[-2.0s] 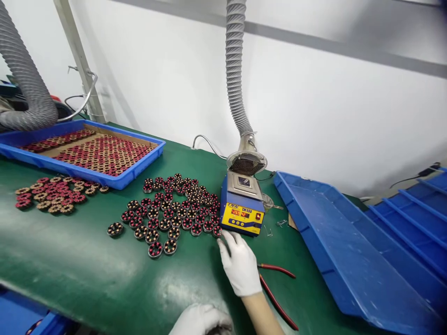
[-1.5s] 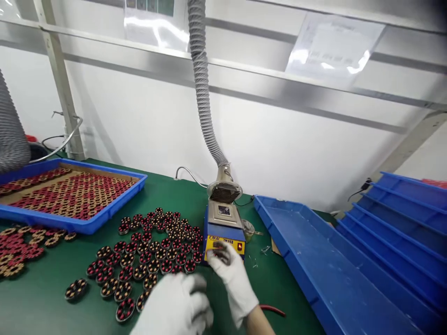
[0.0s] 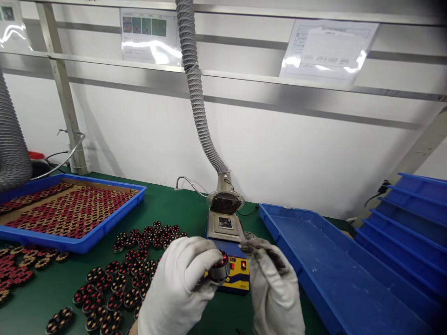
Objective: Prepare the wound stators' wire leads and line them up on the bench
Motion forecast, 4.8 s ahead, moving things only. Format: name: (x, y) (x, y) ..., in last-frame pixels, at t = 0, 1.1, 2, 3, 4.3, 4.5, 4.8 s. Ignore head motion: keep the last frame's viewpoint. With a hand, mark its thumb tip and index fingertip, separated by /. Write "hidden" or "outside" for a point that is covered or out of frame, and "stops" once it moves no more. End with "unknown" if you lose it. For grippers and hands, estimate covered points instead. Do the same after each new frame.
round stator with red windings: (219, 267) (206, 258) (201, 257) (212, 257) (208, 266) (217, 251) (205, 271)
left hand: (212, 269)/(221, 256) (205, 287)/(209, 244) (187, 248)/(194, 241) (212, 282)/(213, 246) (189, 263)/(202, 266) (182, 254)/(190, 257) (208, 255)/(213, 239)
right hand: (252, 253)/(254, 244) (218, 262)/(216, 242) (208, 261)/(208, 244) (225, 255)/(210, 248) (219, 266)/(215, 245) (213, 260)/(225, 242) (205, 278)/(208, 271)

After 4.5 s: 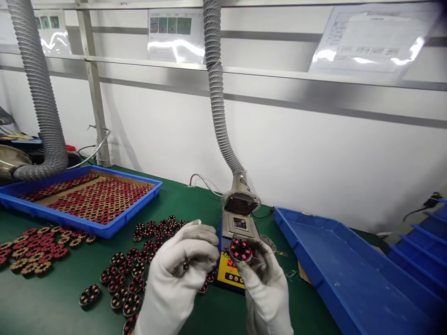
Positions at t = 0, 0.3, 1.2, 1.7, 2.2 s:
round stator with red windings: (240, 251) (230, 270) (231, 268) stops
left hand: (209, 250)/(219, 254) (234, 254)/(238, 238) (225, 248)/(223, 232) (215, 237)/(212, 225) (212, 237)/(209, 224)
right hand: (237, 260)/(248, 243) (227, 276)/(233, 270) (228, 276)/(240, 275) (224, 277)/(239, 273) (224, 276)/(240, 271)

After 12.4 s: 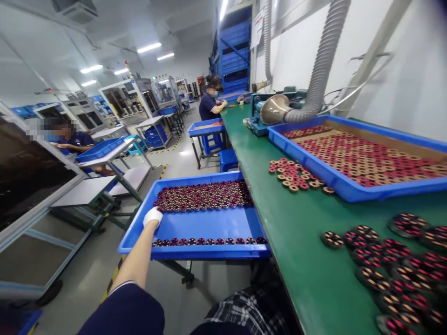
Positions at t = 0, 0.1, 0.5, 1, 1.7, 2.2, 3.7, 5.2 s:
left hand: (162, 209)/(158, 209) (172, 204)/(168, 204) (393, 323)/(417, 319) unknown

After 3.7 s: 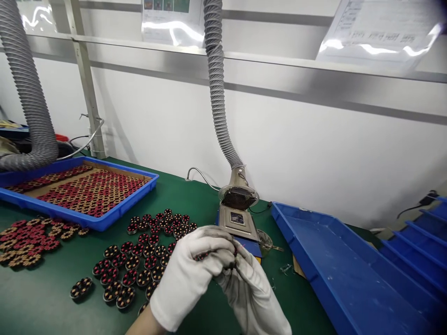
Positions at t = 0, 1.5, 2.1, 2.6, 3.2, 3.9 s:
round stator with red windings: (229, 260) (230, 251) (234, 257) (232, 258) (240, 266) (224, 267)
left hand: (223, 259)/(234, 251) (199, 234)/(207, 231) (236, 282)/(237, 244) (210, 253)/(220, 242) (211, 251)/(217, 239) (225, 247)/(230, 238)
right hand: (239, 257)/(234, 239) (242, 251)/(227, 239) (246, 252)/(235, 241) (244, 260)/(235, 240) (255, 269)/(240, 244) (221, 273)/(229, 269)

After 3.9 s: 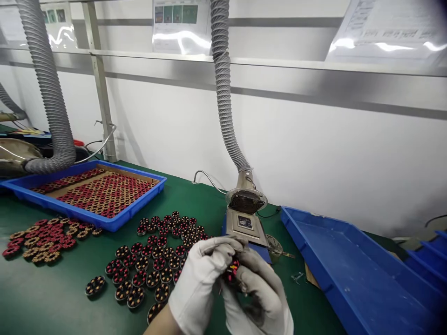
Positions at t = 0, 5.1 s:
round stator with red windings: (233, 272) (252, 220)
right hand: (231, 277)/(239, 273) (257, 222)/(247, 218)

